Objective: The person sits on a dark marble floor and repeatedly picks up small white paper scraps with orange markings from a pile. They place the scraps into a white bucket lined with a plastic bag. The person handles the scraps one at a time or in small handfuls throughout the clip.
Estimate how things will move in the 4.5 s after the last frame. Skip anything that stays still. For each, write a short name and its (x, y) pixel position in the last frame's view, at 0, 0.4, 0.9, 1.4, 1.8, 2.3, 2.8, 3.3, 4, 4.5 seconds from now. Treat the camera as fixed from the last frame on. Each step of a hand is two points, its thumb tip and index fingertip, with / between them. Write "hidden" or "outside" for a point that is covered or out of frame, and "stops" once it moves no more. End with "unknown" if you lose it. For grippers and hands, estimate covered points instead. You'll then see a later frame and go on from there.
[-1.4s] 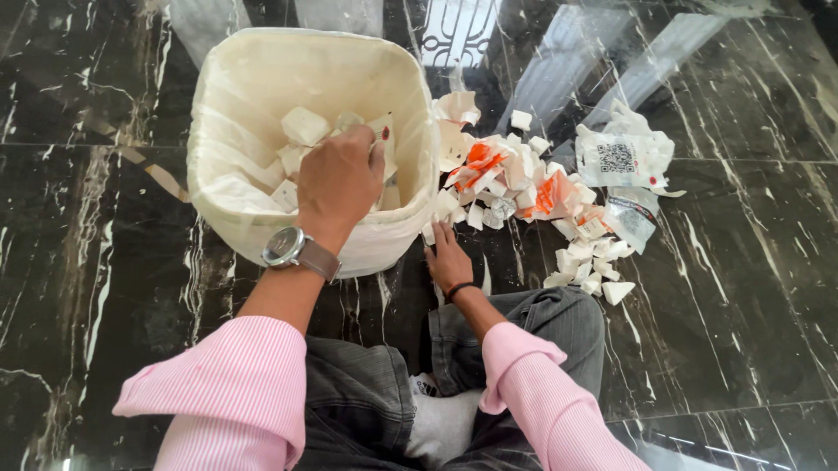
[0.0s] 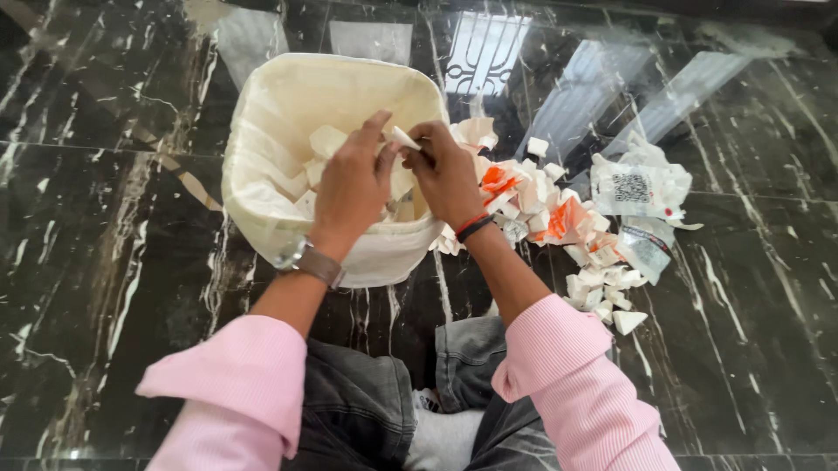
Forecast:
thin white paper scrap: (406, 139) (344, 113) hidden hidden hidden hidden hidden hidden hidden hidden
small white paper scrap: hidden hidden hidden (446, 250) (436, 253) (419, 213) (389, 143) (386, 145) hidden hidden
left hand: (395, 144)/(386, 115) (341, 122)/(334, 107) (376, 163)/(365, 143) (373, 158)/(360, 151) (377, 161)/(364, 153) (375, 159)/(365, 151) (400, 169)/(373, 146) (399, 157)/(385, 155) (398, 162)/(383, 146) (399, 153)/(385, 152)
right hand: (408, 147)/(416, 131) (411, 155)/(414, 138) (416, 146)/(414, 138) (435, 268)/(435, 257) (431, 258)/(437, 241) (504, 150)/(533, 120) (405, 151)/(414, 140) (410, 158)/(398, 147) (443, 136)/(430, 118) (448, 251)/(454, 238)

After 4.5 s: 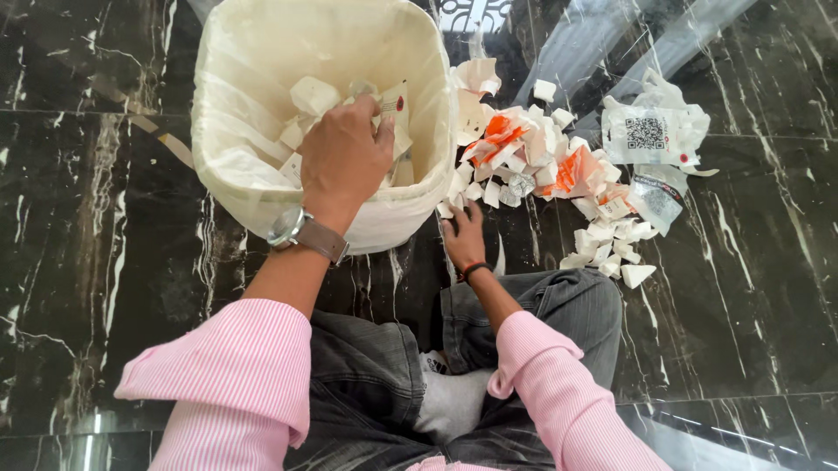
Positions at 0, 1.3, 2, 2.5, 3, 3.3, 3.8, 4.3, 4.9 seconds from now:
folded white paper scrap: (448, 209) (474, 51) (376, 99) (300, 43) hidden hidden hidden hidden hidden
small crumpled white paper scrap: hidden hidden hidden hidden hidden hidden (436, 214) (428, 67) (367, 95)
left hand: (391, 119)/(375, 117) (385, 116)/(373, 117) (374, 125)/(369, 78) (308, 53)/(295, 55) (367, 125)/(348, 101) (363, 119)/(345, 115) (363, 121)/(348, 115) (367, 121)/(349, 113) (360, 119)/(357, 85)
right hand: (444, 222)/(450, 207) (494, 62)/(482, 34) (392, 96)/(386, 74) (408, 105)/(389, 91) (418, 94)/(400, 73) (453, 171)/(457, 170) (432, 222)/(438, 214) (437, 80)/(450, 71) (376, 105)/(379, 81)

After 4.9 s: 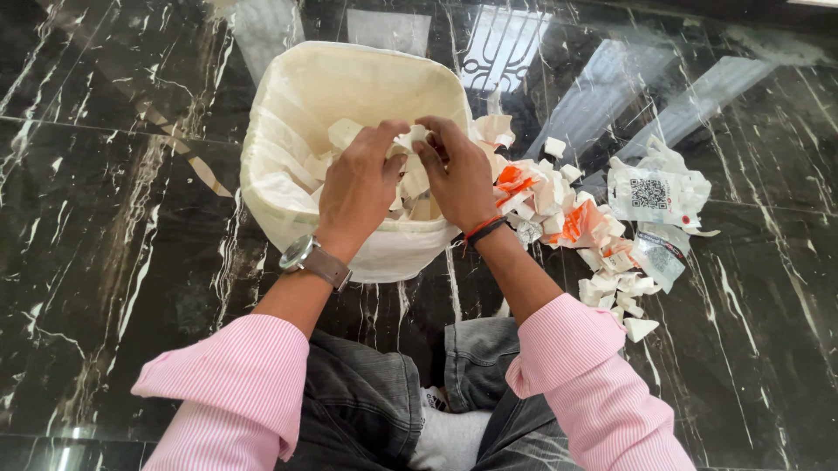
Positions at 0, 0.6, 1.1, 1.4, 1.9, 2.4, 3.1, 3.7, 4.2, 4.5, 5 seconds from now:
small crumpled white paper scrap: (411, 136) (385, 131) (384, 144) hidden hidden hidden hidden hidden hidden hidden hidden
triangular white scrap: (640, 328) (640, 328) (640, 328) (640, 328) (640, 328) (656, 273) (558, 247) (565, 128) (421, 127) (408, 134) (376, 124)
left hand: (403, 157)/(404, 127) (391, 143)/(372, 145) (387, 148)/(372, 127) (402, 164)/(376, 112) (399, 154)/(381, 137) (405, 155)/(388, 138) (401, 153)/(383, 140) (401, 150)/(382, 142) (404, 155)/(380, 102) (394, 156)/(390, 123) (364, 108)/(333, 64)
right hand: (418, 145)/(422, 124) (441, 143)/(429, 113) (443, 142)/(429, 120) (446, 148)/(432, 120) (526, 247)/(540, 238) (630, 266)/(661, 299) (544, 242)/(553, 239) (544, 145)/(562, 117) (401, 152)/(417, 111) (403, 147)/(430, 103) (406, 151)/(414, 146)

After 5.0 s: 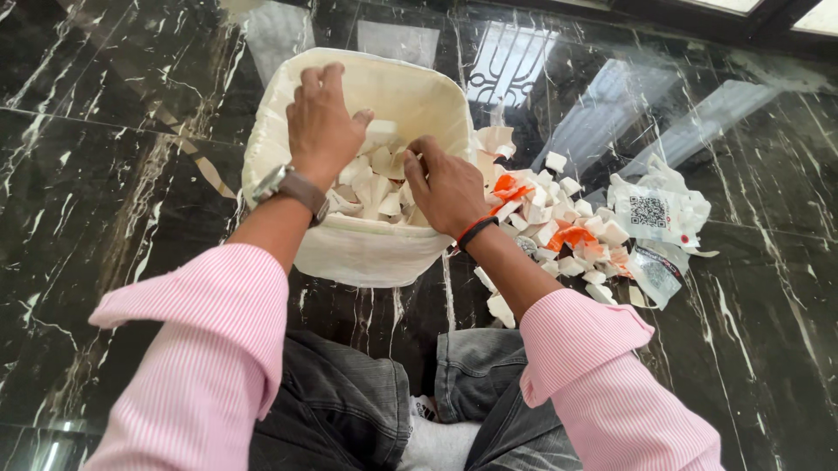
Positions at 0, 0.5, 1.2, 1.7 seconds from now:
triangular white scrap: (380, 130) (407, 133) stops
chunky white scrap: (500, 310) (503, 301) (505, 291) (541, 91)
left hand: (368, 114)/(340, 70) (406, 161)/(391, 144) (412, 165)/(397, 152) (408, 165)/(394, 151)
right hand: (408, 157)/(416, 153) (449, 178)/(458, 142) (497, 294)/(518, 278) (520, 106)/(559, 75)

